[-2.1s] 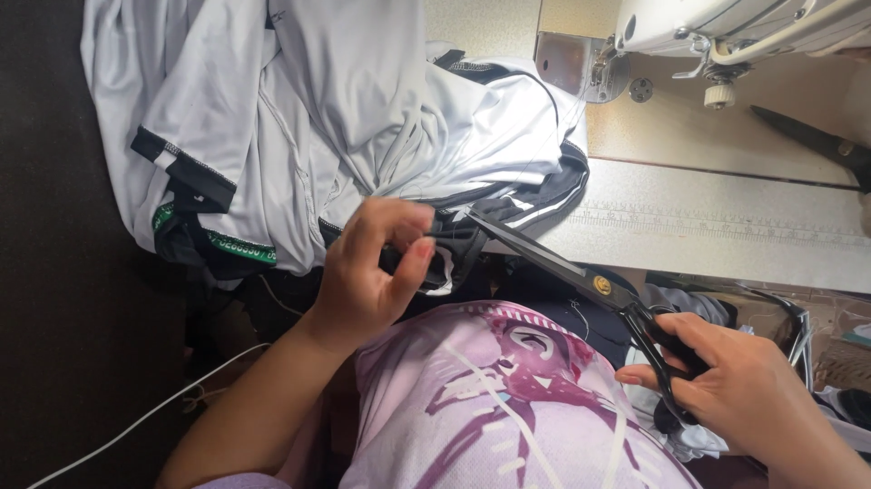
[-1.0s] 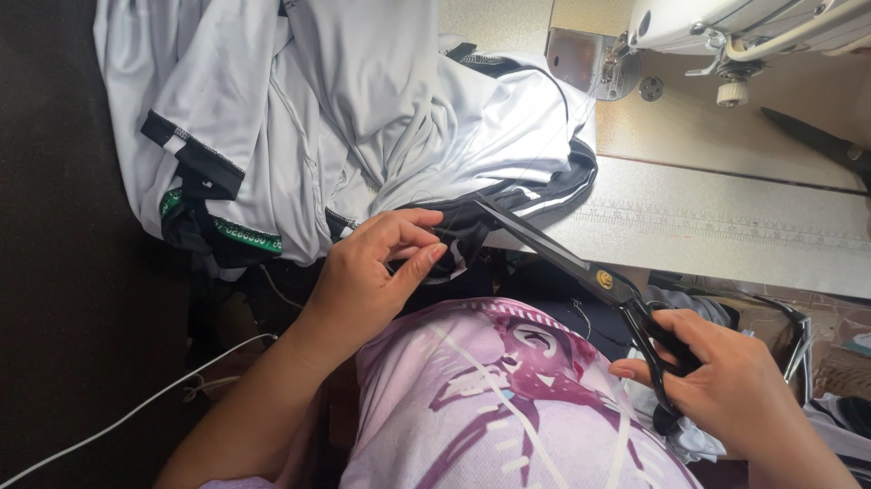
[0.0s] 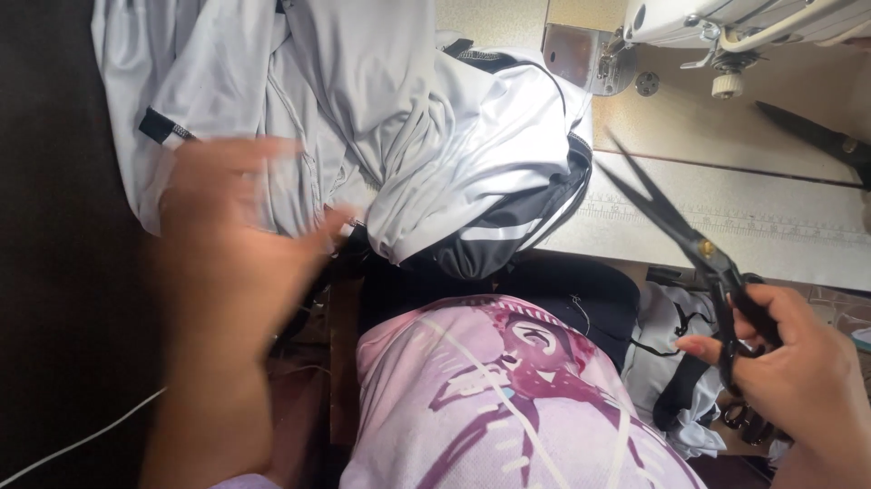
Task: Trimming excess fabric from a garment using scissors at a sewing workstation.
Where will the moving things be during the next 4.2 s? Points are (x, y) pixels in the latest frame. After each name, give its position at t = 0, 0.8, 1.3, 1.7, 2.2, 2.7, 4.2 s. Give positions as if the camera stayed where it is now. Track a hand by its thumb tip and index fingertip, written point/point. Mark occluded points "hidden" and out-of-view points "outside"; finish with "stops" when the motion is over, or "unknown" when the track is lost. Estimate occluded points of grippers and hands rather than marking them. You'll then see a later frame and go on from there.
black tailor's scissors with brass pivot: (705, 249) (624, 234) (631, 272) (620, 262) (589, 248) (698, 249) (619, 252)
light grey jersey with black trim: (449, 136) (477, 74) (483, 81) (481, 76) (482, 75) (484, 65) (481, 44)
left hand: (357, 218)/(314, 165) (518, 215)/(474, 207) (477, 228)/(469, 230) (480, 225)/(471, 224) (530, 259)/(514, 260) (474, 119)/(466, 121) (458, 122)/(471, 120)
right hand: (680, 346)/(731, 316) (626, 313)/(675, 307) (637, 339)/(695, 297) (625, 307)/(686, 295) (605, 286)/(657, 273) (679, 309)/(738, 292) (646, 347)/(649, 310)

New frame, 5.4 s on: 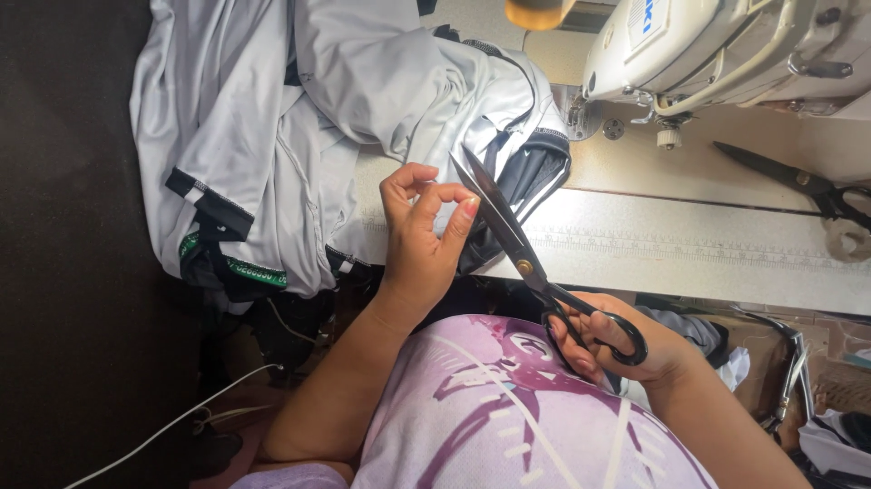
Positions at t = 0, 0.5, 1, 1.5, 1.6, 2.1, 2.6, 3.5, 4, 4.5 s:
black tailor's scissors with brass pivot: (525, 268) (565, 248) (598, 271) (606, 283) (609, 295) (622, 305) (609, 314) (576, 329) (573, 323) (591, 294)
left hand: (473, 204)/(467, 204) (468, 279)/(466, 250) (474, 233)/(479, 223) (481, 217)/(487, 219) (477, 212)/(483, 216) (453, 310)/(435, 298) (491, 231)/(490, 234) (491, 256)/(485, 258) (501, 264)/(496, 272) (479, 226)/(475, 234)
right hand: (596, 312)/(559, 337) (631, 297)/(584, 321) (660, 337)/(614, 348) (668, 356)/(622, 360) (676, 368)/(629, 372) (686, 384)/(641, 375) (670, 392)/(630, 384) (670, 387)/(618, 394) (661, 369)/(615, 385) (630, 375)/(624, 363)

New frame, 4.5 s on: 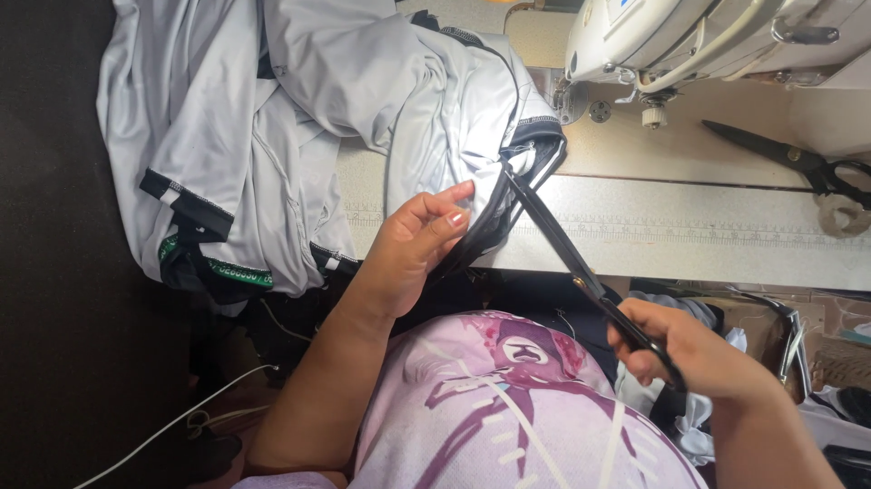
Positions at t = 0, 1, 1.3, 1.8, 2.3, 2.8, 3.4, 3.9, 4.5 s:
black tailor's scissors with brass pivot: (582, 281) (596, 265) (645, 258) (624, 259) (607, 292) (568, 307) (515, 303) (512, 302) (534, 302)
light grey jersey with black trim: (429, 115) (430, 112) (429, 112) (360, 151) (369, 144) (361, 147) stops
left hand: (463, 216)/(460, 224) (499, 232)/(497, 231) (441, 276)/(445, 221) (380, 258)/(368, 250) (374, 183)/(374, 156) (373, 268)/(395, 192) (401, 257)/(448, 169) (426, 250)/(434, 224) (406, 273)/(395, 272)
right hand: (624, 362)/(618, 349) (631, 325)/(666, 303) (645, 344)/(692, 294) (620, 346)/(640, 313) (636, 385)/(621, 355) (637, 393)/(600, 376) (573, 372)/(560, 359) (589, 375)/(557, 358) (581, 367)/(576, 364)

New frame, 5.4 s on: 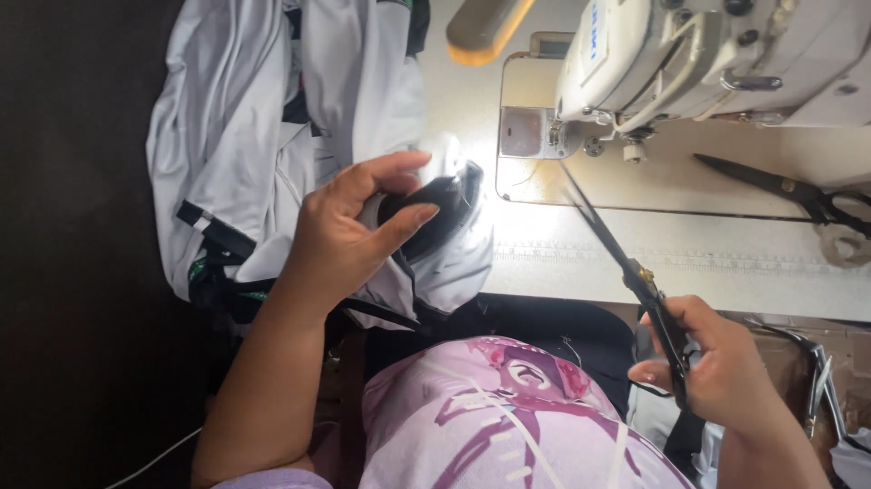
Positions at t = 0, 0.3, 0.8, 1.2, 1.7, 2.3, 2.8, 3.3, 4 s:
black tailor's scissors with brass pivot: (641, 278) (572, 259) (536, 258) (542, 255) (598, 249) (621, 246) (649, 256) (635, 242) (743, 235)
light grey jersey with black trim: (401, 163) (386, 174) (384, 177) (388, 177) (351, 182) (359, 182) (364, 169) (365, 185) (373, 174)
left hand: (427, 212)/(421, 177) (393, 230)/(402, 208) (423, 245)/(440, 231) (437, 242)/(452, 231) (383, 129)/(373, 105) (362, 177)/(361, 193) (297, 57)/(278, 84) (369, 284)/(369, 287) (365, 224)/(363, 233)
right hand: (629, 374)/(651, 327) (581, 352)/(615, 297) (553, 346)/(588, 295) (559, 328)/(593, 300) (599, 332)/(624, 300) (617, 325)/(634, 302) (641, 332)/(657, 314) (629, 320)/(645, 301) (716, 295)/(757, 291)

